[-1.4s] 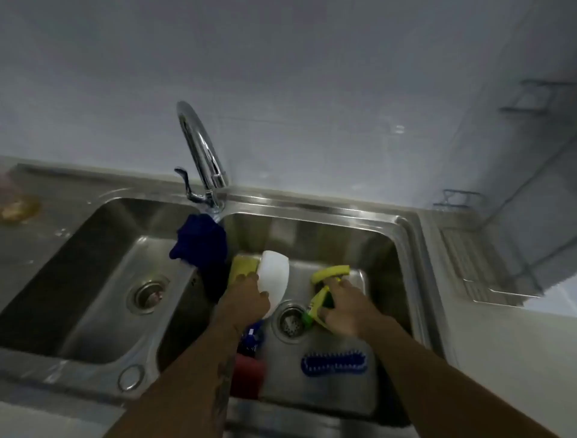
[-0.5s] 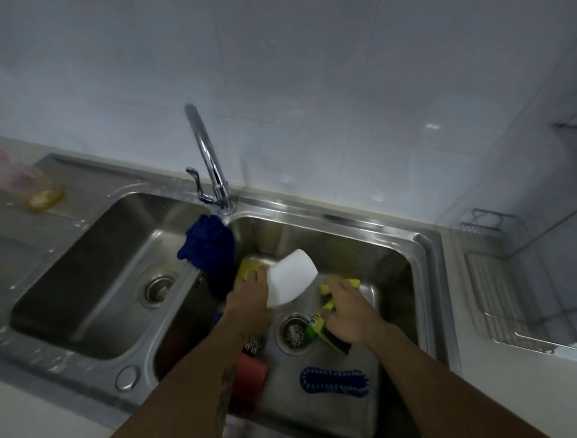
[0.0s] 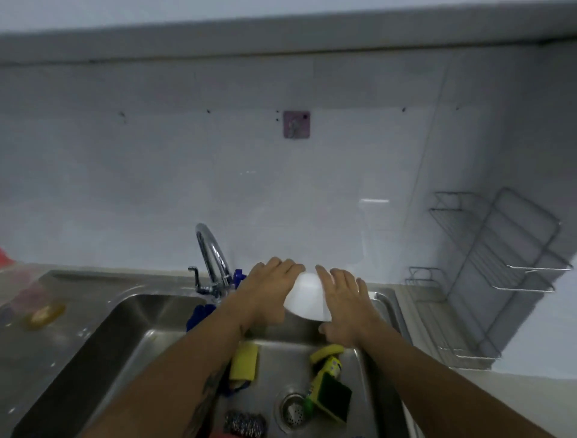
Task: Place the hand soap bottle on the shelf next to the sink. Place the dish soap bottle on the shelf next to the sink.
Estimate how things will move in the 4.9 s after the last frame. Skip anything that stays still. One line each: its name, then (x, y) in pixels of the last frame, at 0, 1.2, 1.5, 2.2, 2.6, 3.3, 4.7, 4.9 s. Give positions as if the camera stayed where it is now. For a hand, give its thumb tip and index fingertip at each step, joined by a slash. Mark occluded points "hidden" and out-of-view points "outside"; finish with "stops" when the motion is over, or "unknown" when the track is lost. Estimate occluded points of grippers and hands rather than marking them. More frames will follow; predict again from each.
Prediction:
white pump soap bottle: (296, 294) (491, 183) (478, 191) (462, 179) (470, 173) stops
yellow dish soap bottle with green cap: (325, 376) (325, 376) (325, 376) (325, 376) (325, 376) (325, 376) (317, 352) (329, 329)
left hand: (291, 312)/(305, 271) (551, 173)/(531, 136) (523, 177)/(517, 144) (473, 167)/(472, 147) (422, 193)/(427, 183) (290, 366)/(302, 360) (313, 333)/(306, 335) (333, 301)/(320, 309)
right hand: (322, 328)/(320, 268) (479, 223)/(536, 200) (493, 230)/(529, 187) (477, 236)/(481, 195) (485, 224)/(479, 195) (347, 389)/(344, 363) (334, 378)/(337, 348) (320, 351)/(327, 327)

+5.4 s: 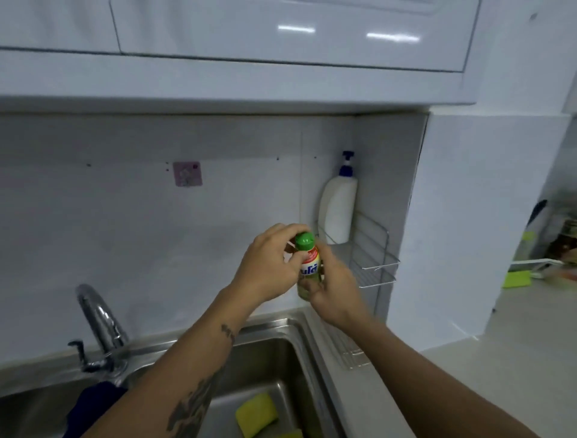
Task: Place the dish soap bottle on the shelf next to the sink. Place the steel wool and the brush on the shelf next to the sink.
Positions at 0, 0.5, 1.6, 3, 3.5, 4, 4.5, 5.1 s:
yellow dish soap bottle with green cap: (308, 266) (355, 230) (334, 224) stops
steel wool scrubber: outside outside outside outside outside outside (208, 424) (276, 265)
blue scrub brush: outside outside outside outside outside outside outside (320, 278)
left hand: (306, 252)/(309, 230) (355, 219)/(370, 195) (332, 217)/(340, 195) outside outside outside outside/(205, 416) (273, 277)/(274, 254)
right hand: (298, 278)/(307, 240) (358, 238)/(365, 210) (334, 229)/(346, 206) outside outside outside outside (342, 322)/(324, 283)

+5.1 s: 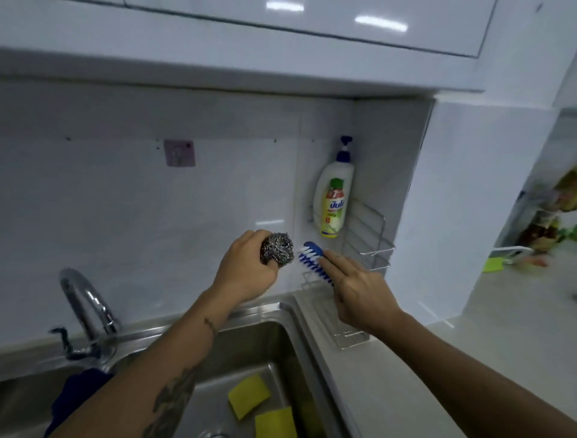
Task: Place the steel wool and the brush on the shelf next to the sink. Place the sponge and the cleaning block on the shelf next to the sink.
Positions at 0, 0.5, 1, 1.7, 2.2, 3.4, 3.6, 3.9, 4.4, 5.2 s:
steel wool scrubber: (277, 249) (327, 218) (321, 221) (323, 209) (341, 235) stops
blue scrub brush: (317, 263) (359, 222) (351, 229) (358, 231) (367, 236) (367, 236) (367, 236) (367, 236) hidden hidden
yellow sponge: (147, 422) (147, 422) (147, 422) (147, 422) (147, 422) (147, 422) (147, 422) (147, 422) (158, 404) (173, 431)
yellow sponge: (275, 424) (275, 424) (275, 424) (275, 424) (275, 424) (275, 424) (275, 424) (275, 424) (267, 424) (248, 384)
left hand: (275, 261)/(275, 239) (332, 222)/(330, 204) (330, 221)/(324, 207) (334, 205)/(324, 195) (347, 216)/(344, 213) (208, 307)/(221, 298) (180, 358)/(194, 352) (170, 422)/(186, 414) outside/(169, 390) outside/(183, 401)
right hand: (343, 305)/(325, 268) (381, 261)/(371, 231) (370, 237)/(360, 226) (366, 237)/(359, 207) (363, 238)/(357, 231) (260, 319)/(246, 295) (247, 381)/(236, 353) (256, 433)/(250, 396) outside/(267, 403) (254, 408)/(236, 375)

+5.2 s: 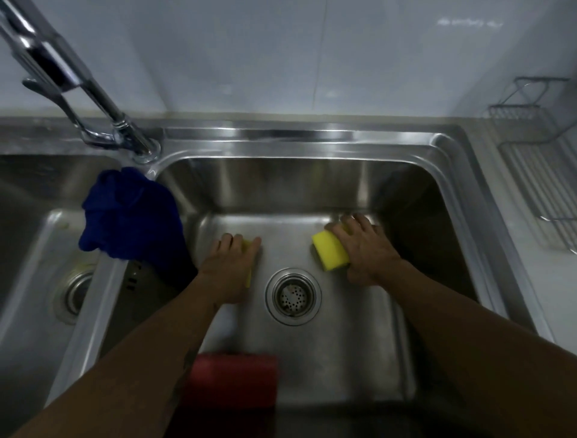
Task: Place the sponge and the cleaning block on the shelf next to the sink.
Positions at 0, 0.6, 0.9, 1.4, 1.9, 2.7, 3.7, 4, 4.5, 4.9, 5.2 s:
yellow sponge: (245, 262) (324, 264) (363, 260) (356, 253) (352, 256) (341, 249) (358, 292) (378, 304) (552, 237) outside outside
yellow sponge: (331, 250) (346, 273) (368, 279) (351, 285) (340, 281) (335, 274) (336, 327) (352, 341) (478, 290) outside outside
yellow sponge: (343, 239) (346, 261) (347, 266) (348, 273) (337, 271) (335, 265) (343, 310) (360, 322) (493, 266) outside outside
red cleaning block with black handle: (230, 381) (230, 381) (230, 381) (230, 381) (230, 381) (230, 381) (230, 381) (244, 399) (346, 281) outside outside
left hand: (246, 284)/(257, 235) (307, 291)/(325, 225) (340, 287)/(362, 216) (333, 277)/(332, 226) (307, 272)/(311, 249) (310, 268)/(331, 251) (249, 375)/(247, 366) (243, 391)/(232, 369) (324, 271)/(327, 254) (529, 152)/(551, 130) outside
right hand: (348, 269)/(328, 224) (348, 262)/(351, 241) (364, 257)/(365, 246) (364, 261)/(381, 245) (366, 266)/(372, 240) (346, 297)/(334, 244) (362, 345)/(356, 275) (378, 361)/(377, 285) (515, 324)/(566, 227) outside outside

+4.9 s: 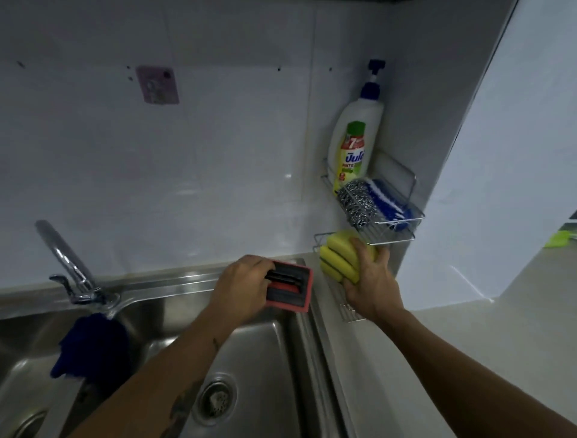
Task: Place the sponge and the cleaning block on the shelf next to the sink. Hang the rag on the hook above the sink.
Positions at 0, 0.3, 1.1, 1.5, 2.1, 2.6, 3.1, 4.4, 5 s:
yellow sponge: (346, 247) (344, 254) (331, 248) (336, 248) (332, 235) (339, 238) stops
yellow sponge: (333, 271) (330, 269) (322, 265) (322, 265) (319, 252) (327, 256) stops
yellow sponge: (337, 260) (336, 262) (326, 258) (328, 257) (325, 245) (333, 249) stops
red cleaning block with black handle: (284, 285) (299, 273) (294, 285) (282, 287) (283, 282) (329, 285) (356, 288) stops
left hand: (260, 283)/(269, 274) (283, 267)/(292, 258) (277, 272)/(286, 263) (263, 272)/(273, 264) (263, 266)/(278, 260) (316, 268)/(331, 262) (344, 288)/(354, 265) (170, 333)/(184, 316) (75, 383)/(87, 355)
right hand: (342, 282)/(352, 239) (342, 286)/(350, 254) (331, 280)/(336, 242) (334, 275)/(336, 242) (332, 260)/(337, 239) (342, 310)/(344, 259) (357, 311)/(375, 279) (235, 326)/(238, 304) (170, 405)/(176, 398)

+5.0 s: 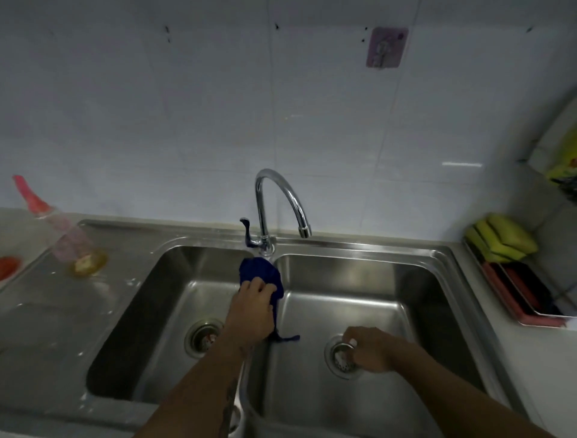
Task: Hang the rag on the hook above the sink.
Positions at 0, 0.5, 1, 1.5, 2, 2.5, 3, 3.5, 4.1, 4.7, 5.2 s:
dark blue rag: (262, 284) (258, 284) (288, 299) (357, 336) (339, 290) (378, 306) (367, 248) (345, 193) (330, 185) (345, 207) (350, 207)
left hand: (268, 311)/(272, 291) (271, 314)/(274, 301) (305, 302)/(310, 299) (346, 277)/(351, 279) (344, 245)/(347, 249) (361, 249)/(368, 240) (348, 200)/(360, 174) (312, 155)/(313, 148) (306, 158)/(310, 152) (320, 170)/(321, 155) (318, 172)/(315, 166)
right hand: (349, 353)/(347, 348) (346, 342)/(342, 321) (321, 335)/(323, 304) (376, 319)/(372, 323) (424, 266)/(421, 270) (437, 225)/(434, 220) (449, 169)/(444, 165) (398, 72)/(393, 67) (391, 77)/(384, 80) (373, 155)/(369, 141) (400, 184)/(399, 173)

